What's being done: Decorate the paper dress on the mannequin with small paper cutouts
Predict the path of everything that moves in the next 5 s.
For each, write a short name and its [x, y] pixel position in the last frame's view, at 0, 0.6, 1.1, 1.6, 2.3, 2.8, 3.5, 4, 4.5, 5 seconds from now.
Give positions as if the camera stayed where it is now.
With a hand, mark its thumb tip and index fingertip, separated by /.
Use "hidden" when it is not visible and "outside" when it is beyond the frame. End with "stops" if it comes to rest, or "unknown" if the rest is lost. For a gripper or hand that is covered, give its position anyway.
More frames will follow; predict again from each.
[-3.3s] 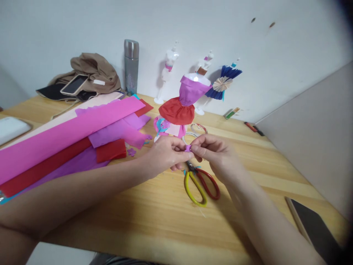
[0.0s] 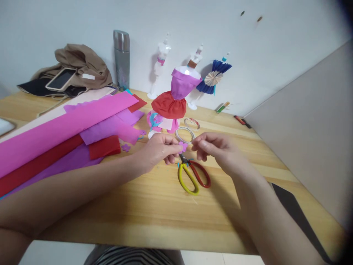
small purple paper flower cutout: [183, 147] [185, 157] [184, 151] [184, 154] [183, 157] [183, 155] [182, 150] stops
left hand: [186, 148]/[180, 155] [187, 158]/[182, 163] [195, 156]/[184, 159] [186, 157]/[181, 161] [181, 157]/[179, 161] [183, 155]/[179, 160] [184, 156]/[178, 161] [181, 154]/[178, 161] [184, 156]/[180, 160] [184, 156]/[180, 160]
right hand: [192, 143]/[194, 148] [182, 158]/[190, 161] [185, 151]/[190, 156] [187, 150]/[186, 154] [181, 152]/[186, 158] [184, 152]/[189, 157] [181, 149]/[186, 156] [182, 151]/[188, 157] [182, 150]/[187, 157] [192, 145]/[187, 153]

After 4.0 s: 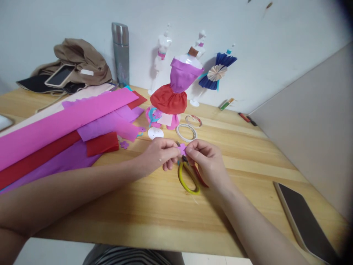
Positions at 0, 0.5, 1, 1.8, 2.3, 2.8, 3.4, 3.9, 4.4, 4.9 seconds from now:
small purple paper flower cutout: [183, 149] [181, 147] [181, 149] [181, 149] [178, 147] [188, 147] [188, 142] [186, 144] stops
scissors with yellow and red handles: [188, 166] [188, 166] [188, 166] [188, 166] [188, 163] [236, 122] [205, 155] [204, 155] [203, 157] [201, 157]
left hand: [181, 152]/[177, 159] [184, 153]/[179, 158] [184, 153]/[179, 158] [184, 150]/[178, 157] [183, 148]/[175, 157] [194, 150]/[185, 155] [192, 146]/[181, 153] [189, 148]/[183, 153] [188, 150]/[184, 155] [186, 149]/[182, 156]
right hand: [182, 147]/[188, 154] [181, 147]/[187, 154] [192, 142]/[187, 150] [187, 145]/[191, 153] [192, 169]/[186, 159] [233, 128]/[221, 124] [218, 173]/[189, 157] [224, 177]/[184, 162] [220, 178]/[186, 162] [214, 177]/[185, 163]

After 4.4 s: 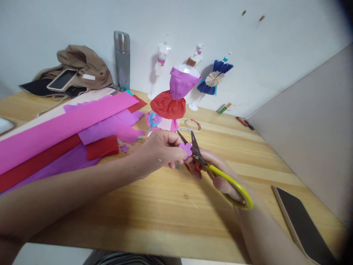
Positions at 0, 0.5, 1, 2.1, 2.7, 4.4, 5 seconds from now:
small purple paper flower cutout: [186, 149] [185, 150] [184, 150] [184, 149] [183, 162] [185, 157] [187, 155]
scissors with yellow and red handles: [202, 162] [200, 162] [200, 162] [204, 156] [203, 157] hidden [205, 152]
left hand: [187, 155]/[184, 160] [186, 154]/[181, 161] [185, 154]/[181, 159] [184, 155]/[179, 157] [182, 169]/[177, 172] [188, 161]/[182, 162] [191, 157]/[187, 160]
right hand: [218, 182]/[185, 166] [213, 182]/[185, 167] [211, 182]/[190, 169] [204, 168]/[191, 160] [179, 165]/[189, 152] unknown

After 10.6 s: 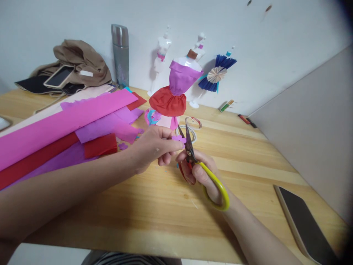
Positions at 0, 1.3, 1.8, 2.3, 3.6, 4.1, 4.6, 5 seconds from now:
small purple paper flower cutout: [179, 140] [178, 137] [179, 136] [184, 156] [185, 159] [186, 155] [185, 152] [181, 149]
scissors with yellow and red handles: [192, 160] [192, 160] [194, 158] [210, 151] [205, 152] [208, 151] [200, 153] [190, 161]
left hand: [181, 147]/[175, 152] [176, 143]/[169, 147] [180, 141]/[170, 147] [185, 162]/[174, 165] [181, 161]/[179, 165] [188, 160]/[184, 164] [182, 154]/[179, 157] [181, 149]/[175, 154]
right hand: [192, 166]/[178, 163] [191, 166]/[178, 166] [199, 162]/[178, 160] [187, 157]/[193, 144] [186, 157]/[189, 145] [187, 154]/[192, 145] [190, 158]/[186, 151] [189, 166]/[178, 165]

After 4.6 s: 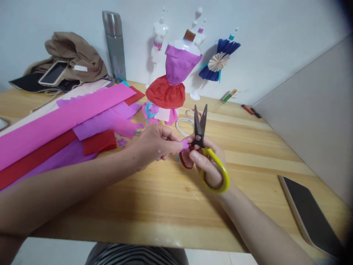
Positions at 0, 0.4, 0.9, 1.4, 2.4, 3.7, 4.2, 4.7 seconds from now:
small purple paper flower cutout: [184, 145] [180, 142] [179, 143] [178, 142] [182, 158] [183, 137] [181, 136] [180, 137]
scissors with yellow and red handles: [200, 146] [190, 153] [190, 154] [189, 155] [208, 149] [194, 151] [187, 156] [187, 156]
left hand: [182, 147]/[179, 150] [180, 142]/[174, 148] [177, 143]/[172, 148] [176, 142]/[173, 147] [184, 152]/[178, 158] [182, 143]/[177, 150] stops
right hand: [189, 151]/[186, 144] [189, 159]/[177, 159] [189, 161]/[175, 158] [188, 162]/[175, 158] [181, 152]/[190, 144] [197, 156]/[180, 154] [186, 163]/[170, 158] [185, 161]/[172, 161]

